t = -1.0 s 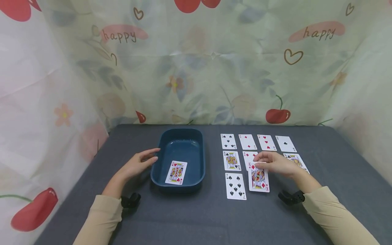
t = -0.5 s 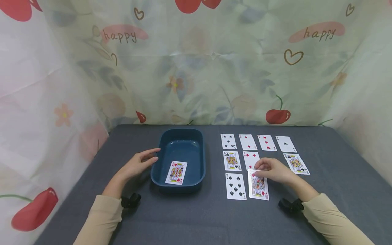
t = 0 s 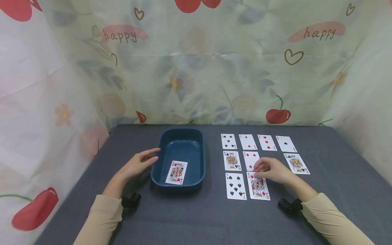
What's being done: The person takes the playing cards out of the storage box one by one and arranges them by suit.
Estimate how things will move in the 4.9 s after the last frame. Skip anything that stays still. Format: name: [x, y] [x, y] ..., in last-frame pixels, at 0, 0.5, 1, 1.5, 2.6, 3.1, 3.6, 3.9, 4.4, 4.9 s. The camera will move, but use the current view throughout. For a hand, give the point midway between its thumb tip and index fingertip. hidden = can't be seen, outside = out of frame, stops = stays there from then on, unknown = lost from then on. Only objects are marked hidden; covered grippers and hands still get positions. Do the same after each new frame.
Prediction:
king of hearts card: [176, 173] [176, 173] [176, 173] [176, 173] [176, 173] [177, 173] [174, 167] [174, 156] [197, 145] [243, 143]
right hand: [252, 170] [244, 159] [209, 149] [182, 141] [173, 158] [176, 163] [174, 157] [175, 146] [198, 135] [241, 133]

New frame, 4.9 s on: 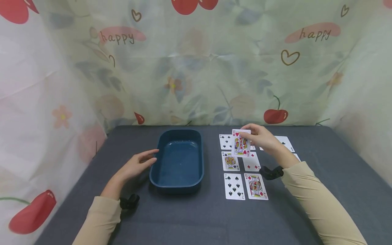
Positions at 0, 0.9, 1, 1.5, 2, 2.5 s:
king of hearts card: [241, 143] [276, 155] [276, 157] [274, 161] stops
right hand: [239, 133] [272, 143] [270, 145] [266, 149] stops

